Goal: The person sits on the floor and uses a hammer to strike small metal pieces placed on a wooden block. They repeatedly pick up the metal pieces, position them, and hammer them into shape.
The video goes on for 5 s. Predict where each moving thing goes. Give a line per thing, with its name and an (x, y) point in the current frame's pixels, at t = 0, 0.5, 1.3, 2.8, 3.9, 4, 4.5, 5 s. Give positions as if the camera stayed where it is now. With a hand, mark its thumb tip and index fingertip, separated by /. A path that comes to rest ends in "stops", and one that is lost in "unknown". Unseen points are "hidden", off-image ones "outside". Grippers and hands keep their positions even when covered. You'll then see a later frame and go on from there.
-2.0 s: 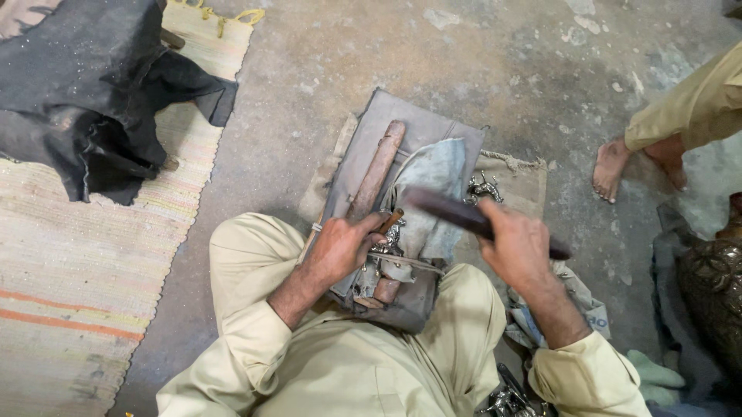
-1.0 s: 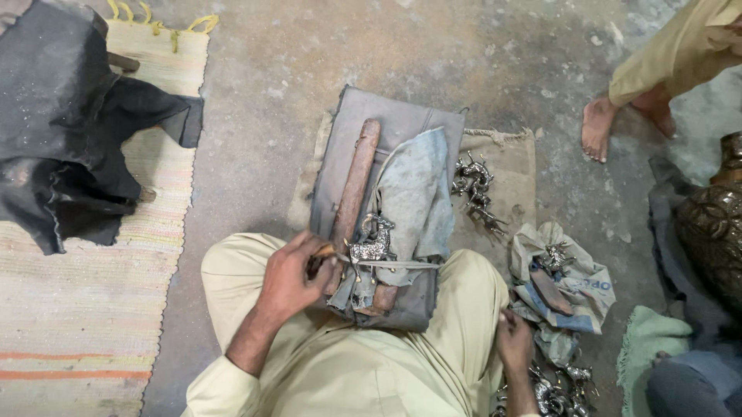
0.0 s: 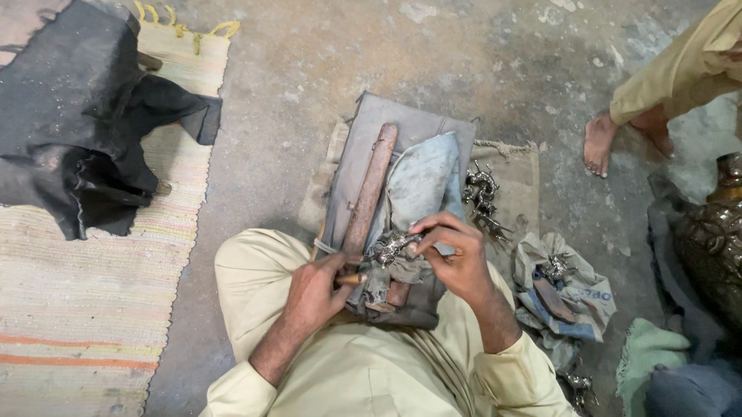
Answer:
small orange-brown chisel: (349, 278) (345, 278) (356, 268) (318, 227) (357, 178) (357, 178) (357, 228) (319, 217)
silver deer figurine: (393, 247) (408, 255) (421, 234) (436, 241) (388, 225) stops
thin grey strap: (362, 262) (368, 257) (377, 251) (381, 242) (378, 226) (378, 226) (384, 228) (374, 224)
left hand: (347, 285)/(356, 259) (339, 274)/(365, 263) (349, 272)/(362, 253) (333, 230)/(330, 220) (369, 175)/(348, 155) (369, 177)/(346, 153) (345, 234)/(364, 212) (337, 225)/(326, 204)
right hand: (421, 250)/(418, 249) (441, 280)/(438, 284) (438, 233)/(440, 225) (530, 369)/outside (381, 258)/(402, 229) (378, 259)/(401, 234) (377, 253)/(394, 247) (407, 238)/(427, 217)

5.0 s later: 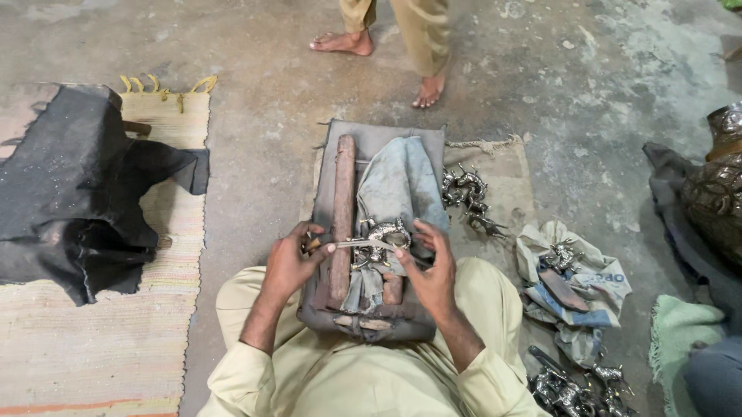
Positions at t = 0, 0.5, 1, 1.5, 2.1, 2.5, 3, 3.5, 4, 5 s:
dark flat wooden mallet stick: (547, 361) (547, 361) (547, 361) (547, 361) (548, 362) (548, 362) (524, 315) (485, 304) (480, 249) (484, 228)
small orange-brown chisel: (313, 244) (313, 249) (350, 261) (357, 261) (302, 244) (334, 230) (358, 223) (355, 224) (388, 236) (393, 246)
left hand: (331, 249)/(318, 231) (334, 258)/(321, 243) (363, 280)/(351, 241) (365, 281)/(354, 241) (314, 247)/(316, 235) (349, 242)/(344, 224) (373, 236)/(368, 226) (368, 238)/(364, 224) (392, 250)/(386, 227) (388, 261)/(394, 242)
right hand: (399, 251)/(415, 227) (397, 246)/(405, 224) (396, 239)/(403, 219) (399, 242)/(407, 222) (520, 291)/(524, 283) (484, 341)/(490, 334) (514, 309)/(505, 309) (472, 299)/(462, 297) (465, 268)/(469, 255) (490, 230)/(483, 206)

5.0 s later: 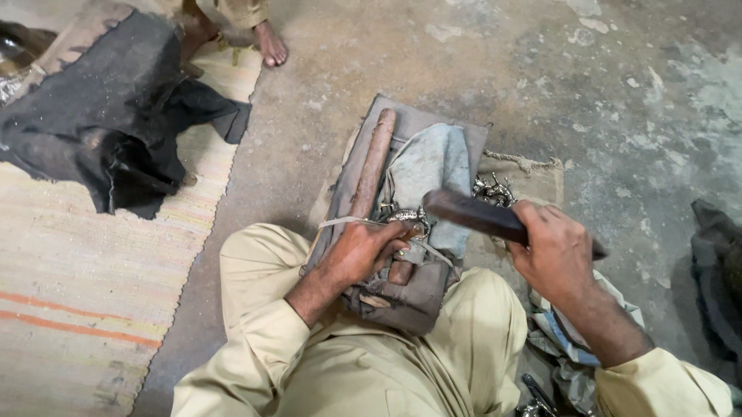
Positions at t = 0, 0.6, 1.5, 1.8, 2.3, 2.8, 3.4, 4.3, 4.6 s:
dark flat wooden mallet stick: (510, 225) (502, 222) (503, 237) (492, 234) (482, 233) (498, 214) (495, 222) (483, 225) (430, 221)
small orange-brown chisel: (408, 233) (405, 237) hidden hidden (402, 228) (404, 229) (393, 236) (377, 244) (346, 221)
left hand: (400, 247)/(410, 229) (390, 249)/(403, 234) (388, 251)/(399, 235) (383, 252)/(401, 233) (403, 243)/(403, 223) (388, 246)/(402, 227) (391, 249)/(397, 233) (367, 240)/(377, 230) (357, 232)/(350, 216)
right hand: (512, 240)/(511, 213) (519, 233)/(519, 206) (521, 244)/(505, 221) (517, 244)/(503, 218) (498, 249)/(500, 225) (512, 232)/(509, 203) (512, 238)/(498, 207) (499, 245)/(489, 216) (422, 251)/(447, 222)

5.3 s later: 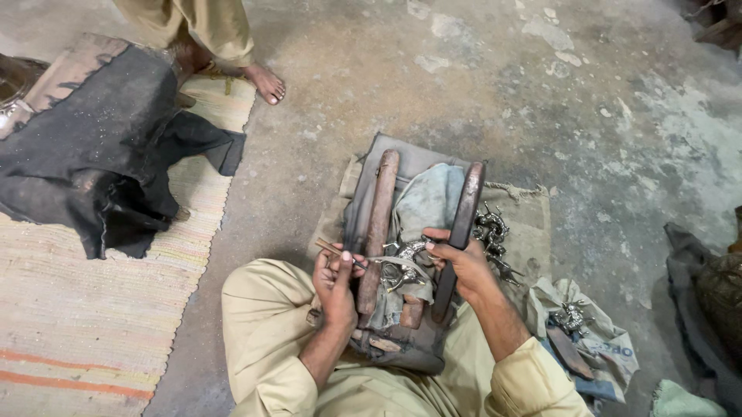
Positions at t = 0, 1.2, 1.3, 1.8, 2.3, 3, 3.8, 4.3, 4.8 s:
dark flat wooden mallet stick: (458, 240) (469, 308) (468, 309) (469, 302) (493, 305) (607, 365) (620, 404) (628, 415) (602, 400)
small orange-brown chisel: (335, 251) (135, 257) (156, 295) (313, 241) (396, 275) hidden hidden hidden hidden
left hand: (347, 254)/(343, 245) (128, 237)/(131, 238) (143, 272)/(150, 266) (326, 260)/(325, 242) (399, 288)/(398, 267) (388, 295)/(397, 276) (383, 295)/(394, 279) (383, 293)/(397, 277) (384, 298)/(399, 283)
right hand: (429, 249)/(426, 235) (441, 300)/(433, 297) (438, 299)/(430, 297) (428, 304)/(426, 298) (446, 316)/(450, 296) (513, 300)/(497, 267) (510, 303)/(500, 276) (512, 299)/(496, 283) (509, 300)/(497, 285)

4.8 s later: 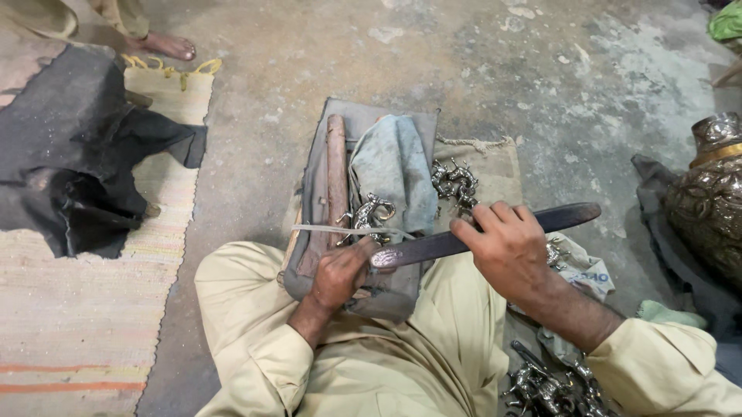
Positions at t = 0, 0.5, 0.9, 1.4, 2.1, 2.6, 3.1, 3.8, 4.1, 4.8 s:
dark flat wooden mallet stick: (487, 236) (483, 232) (481, 222) (406, 317) stops
small orange-brown chisel: hidden hidden (346, 231) (336, 241) (346, 252) (357, 250) (339, 250) (351, 256) (349, 252) (338, 254)
thin grey strap: (359, 231) (359, 231) (359, 231) (359, 231) (359, 237) (368, 243) (362, 234) (368, 244) (368, 239) (358, 233)
left hand: (362, 261)/(373, 243) (362, 258)/(374, 238) (353, 240)/(348, 226) (337, 255)/(338, 237) (361, 258)/(348, 242) (351, 259)/(348, 248) (355, 245)/(349, 249) (350, 266)/(351, 244) (338, 255)/(347, 238) (328, 258)/(335, 236)
right hand: (474, 236)/(459, 223) (479, 233)/(460, 220) (484, 240)/(478, 216) (457, 305)/(463, 287) (372, 271)/(389, 230) (369, 273)/(403, 245) (374, 256)/(385, 239) (388, 257)/(388, 231) (383, 252)/(390, 234) (382, 250)/(386, 221)

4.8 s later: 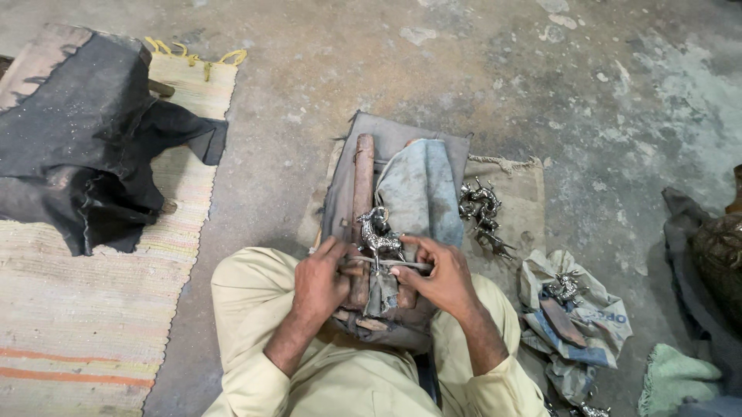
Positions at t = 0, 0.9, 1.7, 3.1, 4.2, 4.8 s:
dark flat wooden mallet stick: (427, 380) (427, 380) (472, 356) (397, 145) (372, 168) (405, 164)
small orange-brown chisel: (351, 270) (325, 223) (371, 204) (387, 211) (382, 223) (376, 218)
left hand: (341, 272)/(351, 251) (332, 228)/(330, 218) (376, 220)/(380, 200) (390, 230)/(386, 211) (385, 234)/(382, 217) (382, 233)/(381, 215)
right hand: (398, 271)/(404, 241) (440, 345)/(448, 327) (519, 366)/(497, 356) (464, 178)/(471, 151) (445, 186)/(444, 159) (462, 181)/(449, 153)

